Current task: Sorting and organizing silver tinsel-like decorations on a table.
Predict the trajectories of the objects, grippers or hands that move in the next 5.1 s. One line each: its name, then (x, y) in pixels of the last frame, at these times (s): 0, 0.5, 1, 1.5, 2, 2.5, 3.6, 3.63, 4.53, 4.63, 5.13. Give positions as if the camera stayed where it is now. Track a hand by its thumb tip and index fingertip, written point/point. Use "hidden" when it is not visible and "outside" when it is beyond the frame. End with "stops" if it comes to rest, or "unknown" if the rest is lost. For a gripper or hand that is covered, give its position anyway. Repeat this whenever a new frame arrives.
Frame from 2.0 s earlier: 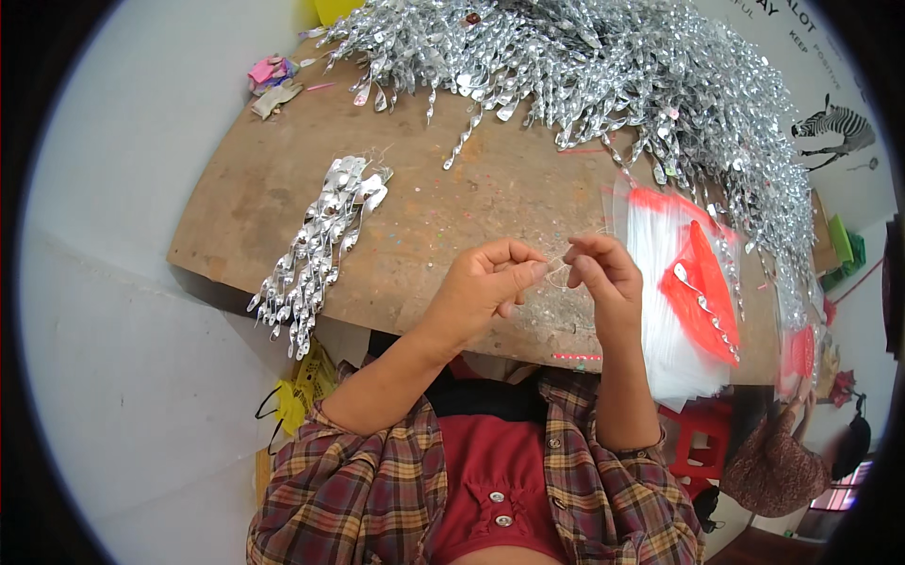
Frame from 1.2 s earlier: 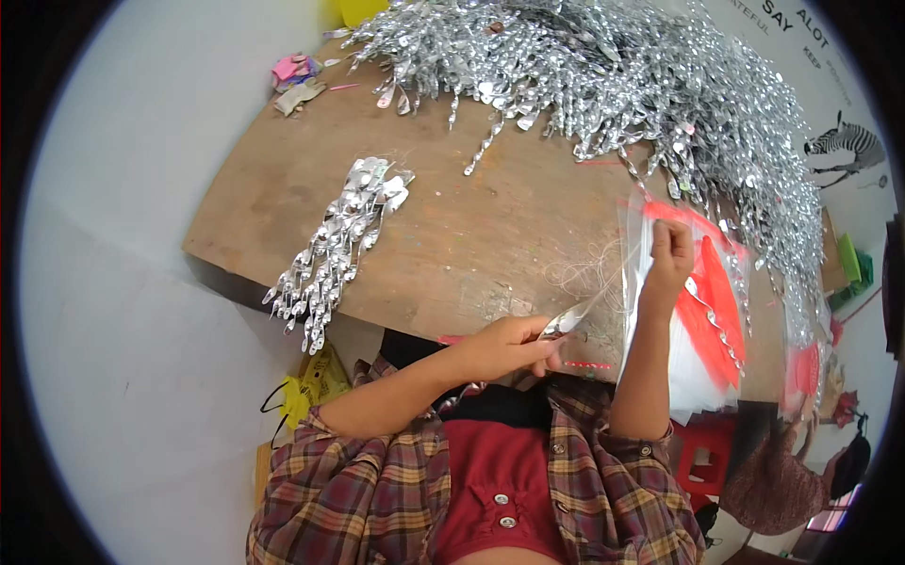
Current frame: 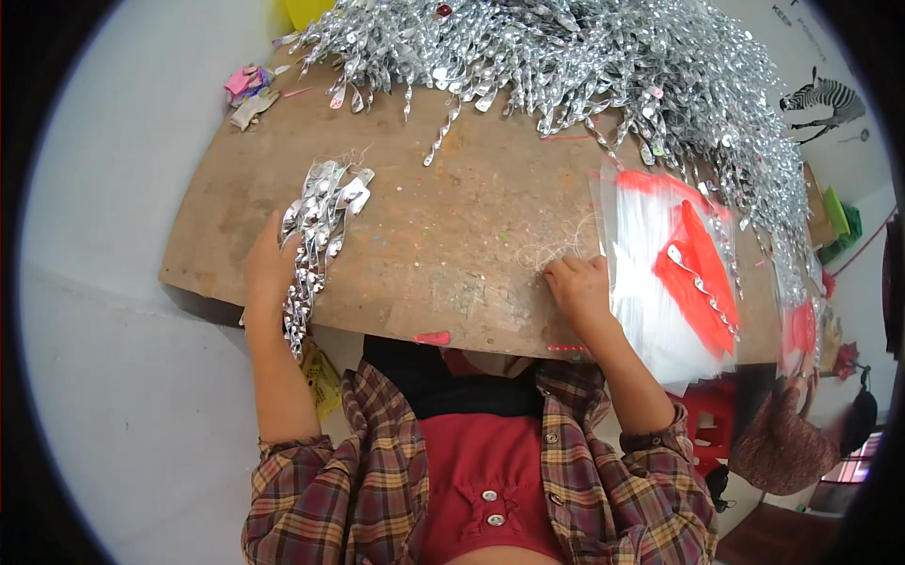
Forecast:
silver spiral ornament: (260, 278) (288, 264) (288, 264) hidden hidden hidden hidden hidden hidden hidden hidden
silver spiral ornament: (444, 130) (444, 130) (444, 130) (444, 130) (444, 130) (446, 78) (556, 257) (555, 257) (544, 287) (565, 290) (554, 289)
thin pale thread: (563, 254) (546, 316) (573, 269) (511, 242) (572, 188) (601, 168) (638, 282) (634, 279) (622, 270) (615, 276) (588, 262)
left hand: (295, 238)/(276, 216) (541, 323)/(553, 299) (537, 282)/(534, 278) (501, 259)/(497, 253) (499, 136)/(498, 131) (463, 69)/(459, 69) (580, 310)/(589, 270) (579, 310)/(588, 270) (584, 315)/(597, 282) (589, 303)/(600, 281) (578, 268)/(582, 273)
right hand: (552, 277)/(554, 278) (553, 324)/(553, 318) (587, 282)/(587, 268) (522, 263)/(521, 249) (577, 205)/(574, 207) (613, 194)/(610, 197) (655, 299)/(654, 286) (650, 298)/(652, 282) (628, 299)/(633, 275) (620, 304)/(625, 280) (595, 280)/(590, 266)

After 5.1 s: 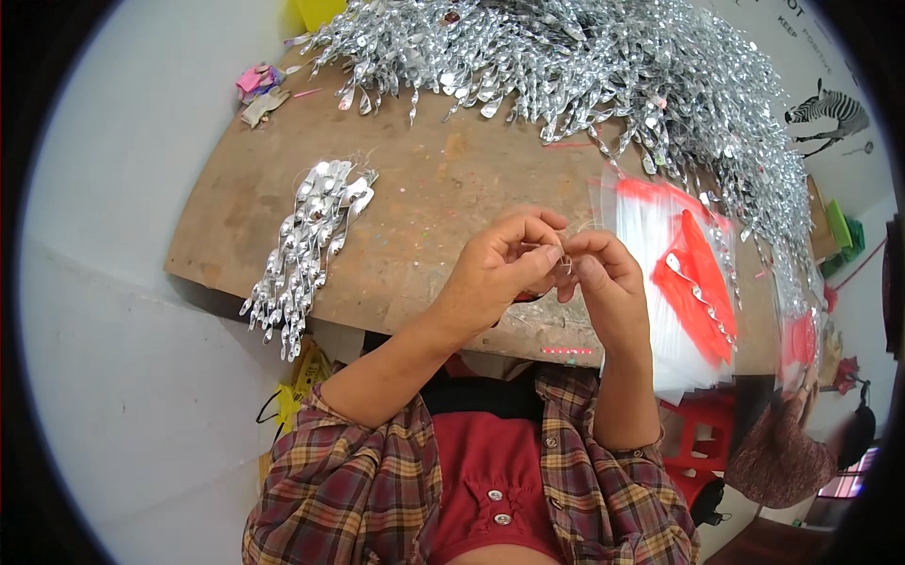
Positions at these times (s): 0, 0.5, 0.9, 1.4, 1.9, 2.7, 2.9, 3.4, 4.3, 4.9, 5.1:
silver spiral ornament: (544, 285) (553, 265) (518, 268) (517, 260) (499, 254) (462, 351) (466, 349) (469, 344) (417, 354) (382, 359) (377, 362)
thin pale thread: (564, 247) (583, 254) (579, 259) (573, 250) (563, 245) (521, 309) (521, 304) (523, 299) (524, 281) (510, 295) (499, 293)
left hand: (553, 252)/(558, 257) (557, 282)/(557, 267) (523, 284)/(524, 274) (531, 277)/(541, 270) (509, 269)/(517, 263) (501, 315)/(502, 320) (502, 315)/(504, 318) (500, 315)/(504, 315) (505, 298)/(505, 296) (495, 309)/(497, 301) (487, 301)/(494, 295)
right hand: (572, 265)/(568, 252) (593, 249)/(589, 245) (626, 247)/(621, 245) (611, 243)/(604, 242) (621, 236)/(612, 233) (551, 286)/(542, 284) (557, 279)/(548, 278) (558, 267)/(554, 265) (553, 284)/(550, 267) (516, 295)/(518, 289) (512, 296)/(512, 291)

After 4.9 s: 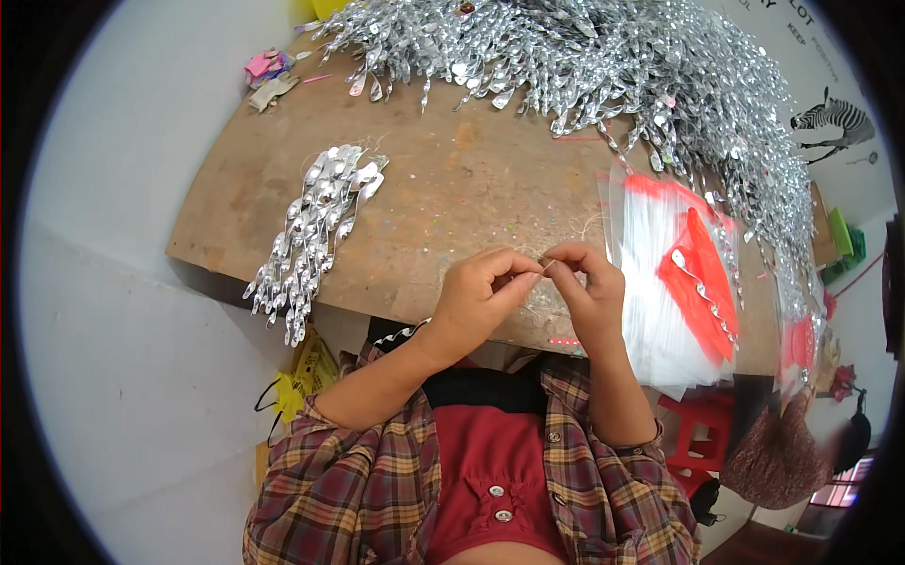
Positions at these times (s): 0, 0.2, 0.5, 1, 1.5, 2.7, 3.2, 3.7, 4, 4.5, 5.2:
thin pale thread: (546, 267) (535, 264) (532, 262) (532, 265) (545, 264) (526, 267) (537, 266) (545, 273) (545, 270) (545, 267) (552, 266)
left hand: (531, 279)/(532, 272) (524, 271)/(529, 266) (518, 264)/(523, 265) (524, 270)/(525, 269) (531, 281)/(535, 276) (520, 276)/(515, 271) (523, 267)/(529, 270) (530, 270)/(534, 271) (535, 274)/(538, 275) (520, 278)/(525, 275) (525, 278)/(533, 278)
right hand: (551, 267)/(553, 261) (548, 267)/(549, 262) (540, 269)/(542, 263) (546, 274)/(548, 265) (553, 261)/(555, 256) (536, 271)/(540, 263) (550, 271)/(551, 267) (554, 278)/(554, 268) (558, 277)/(559, 272) (573, 269)/(572, 265) (569, 274)/(564, 253)

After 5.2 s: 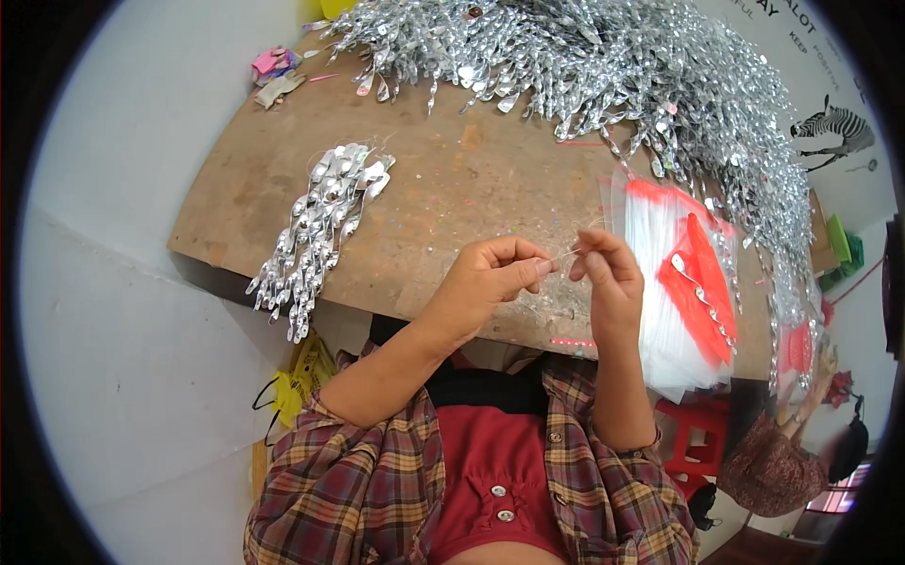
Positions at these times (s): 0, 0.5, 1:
thin pale thread: (564, 254) (562, 254) (528, 250)
left hand: (540, 265)/(546, 266) (539, 277)/(553, 270) (491, 300)/(501, 278)
right hand: (581, 263)/(575, 243) (569, 240)/(573, 240) (551, 209)/(553, 213)

